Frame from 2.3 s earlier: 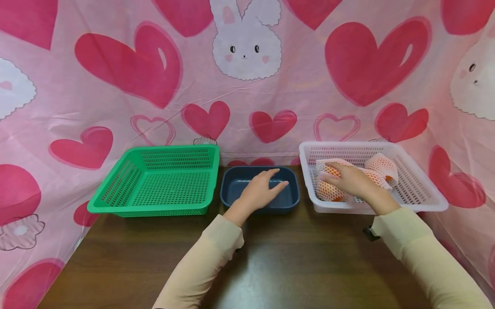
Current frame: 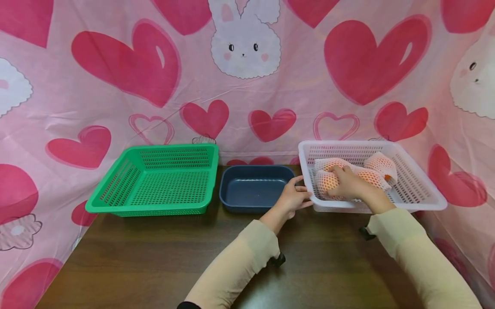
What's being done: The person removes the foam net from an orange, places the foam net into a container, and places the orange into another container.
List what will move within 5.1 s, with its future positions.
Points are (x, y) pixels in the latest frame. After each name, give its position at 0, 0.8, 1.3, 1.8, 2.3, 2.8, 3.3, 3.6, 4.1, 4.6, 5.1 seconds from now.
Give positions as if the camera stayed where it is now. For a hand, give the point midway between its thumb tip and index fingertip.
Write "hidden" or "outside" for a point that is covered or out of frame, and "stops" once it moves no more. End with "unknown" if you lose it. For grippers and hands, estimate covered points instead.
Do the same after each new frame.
orange: (329, 184) (333, 178) (328, 177) (321, 177) (308, 184) (291, 197) (279, 209) (274, 215) (267, 227) (263, 233) (259, 234)
white foam net: (329, 183) (331, 178) (326, 176) (320, 176) (306, 183) (289, 198) (278, 209) (273, 215) (267, 228) (262, 232) (259, 234)
left hand: (311, 186) (310, 187) (302, 187) (290, 190) (281, 200) (265, 211) (254, 216) (253, 219) (251, 226) (249, 226) (246, 226)
right hand: (328, 184) (331, 178) (325, 176) (317, 175) (305, 183) (289, 195) (277, 208) (271, 214) (264, 227) (259, 232) (258, 234)

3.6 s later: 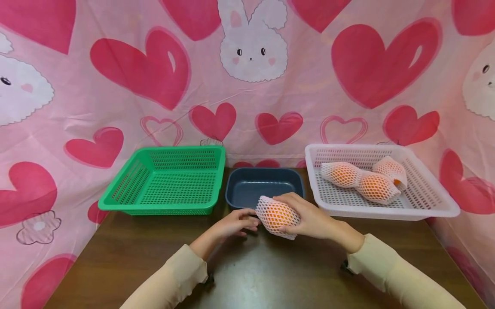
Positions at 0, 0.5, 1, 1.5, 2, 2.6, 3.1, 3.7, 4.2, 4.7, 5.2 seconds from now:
orange: (278, 216) (271, 228) (267, 234) (264, 235) (266, 237) (269, 241) (270, 242) (264, 240) stops
white foam net: (278, 216) (271, 228) (267, 233) (264, 235) (266, 237) (270, 240) (270, 242) (264, 239) stops
left hand: (259, 221) (256, 228) (254, 228) (251, 228) (256, 229) (257, 231) (259, 231) (257, 223) (256, 230) stops
right hand: (276, 216) (269, 229) (264, 234) (263, 236) (263, 235) (260, 230) (261, 234) (262, 227) (265, 229) stops

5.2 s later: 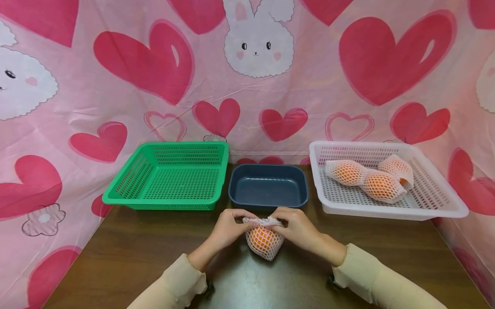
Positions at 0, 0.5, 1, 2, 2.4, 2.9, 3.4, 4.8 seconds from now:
white foam net: (264, 238) (264, 239) (266, 239) (263, 236) (261, 236) (260, 235) (259, 232) (259, 226)
right hand: (267, 228) (265, 235) (266, 234) (269, 235) (267, 234) (264, 230) (265, 238) (264, 231)

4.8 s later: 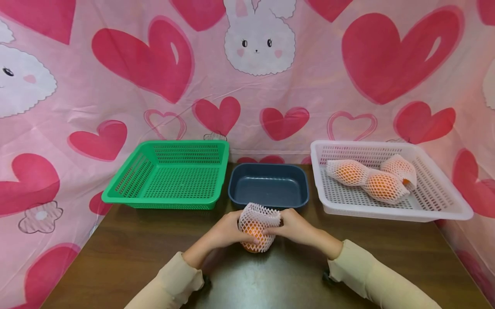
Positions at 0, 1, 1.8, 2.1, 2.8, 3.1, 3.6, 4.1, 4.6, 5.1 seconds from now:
white foam net: (258, 227) (257, 218) (248, 210) (253, 199) (267, 181) (266, 184) (266, 188) stops
left hand: (258, 232) (258, 222) (257, 228) (256, 228) (255, 233) (255, 233) stops
right hand: (264, 231) (261, 223) (255, 208) (260, 196) (274, 179) (273, 183) stops

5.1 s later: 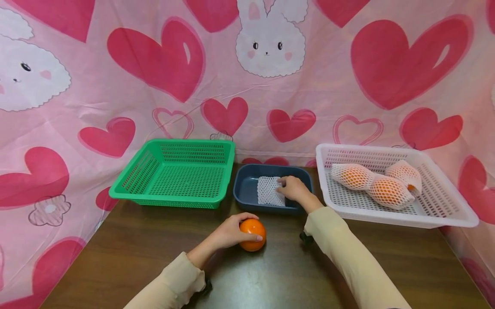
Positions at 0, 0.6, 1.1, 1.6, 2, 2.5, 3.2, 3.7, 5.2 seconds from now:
orange: (251, 234) (244, 232) (232, 227) (222, 218) (215, 206) (203, 192) (185, 182) (177, 178) (162, 183)
green plastic basket: (178, 173) (178, 173) (178, 173) (178, 173) (178, 173) (178, 173) (178, 173) (180, 173) (188, 173)
left hand: (259, 230) (252, 228) (239, 222) (229, 212) (222, 199) (209, 185) (190, 174) (180, 170) (161, 175)
right hand: (277, 187) (276, 183) (267, 177) (250, 183) (235, 187) (228, 189) (225, 188) (226, 189) (235, 191)

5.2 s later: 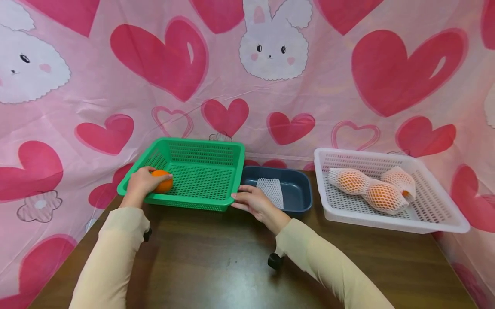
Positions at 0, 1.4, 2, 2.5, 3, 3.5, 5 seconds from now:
left hand: (159, 173) (156, 181) (156, 177) (158, 165) (170, 161) (193, 164) (257, 181)
right hand: (234, 192) (234, 192) (240, 188) (247, 185) (266, 176) (287, 176) (334, 187)

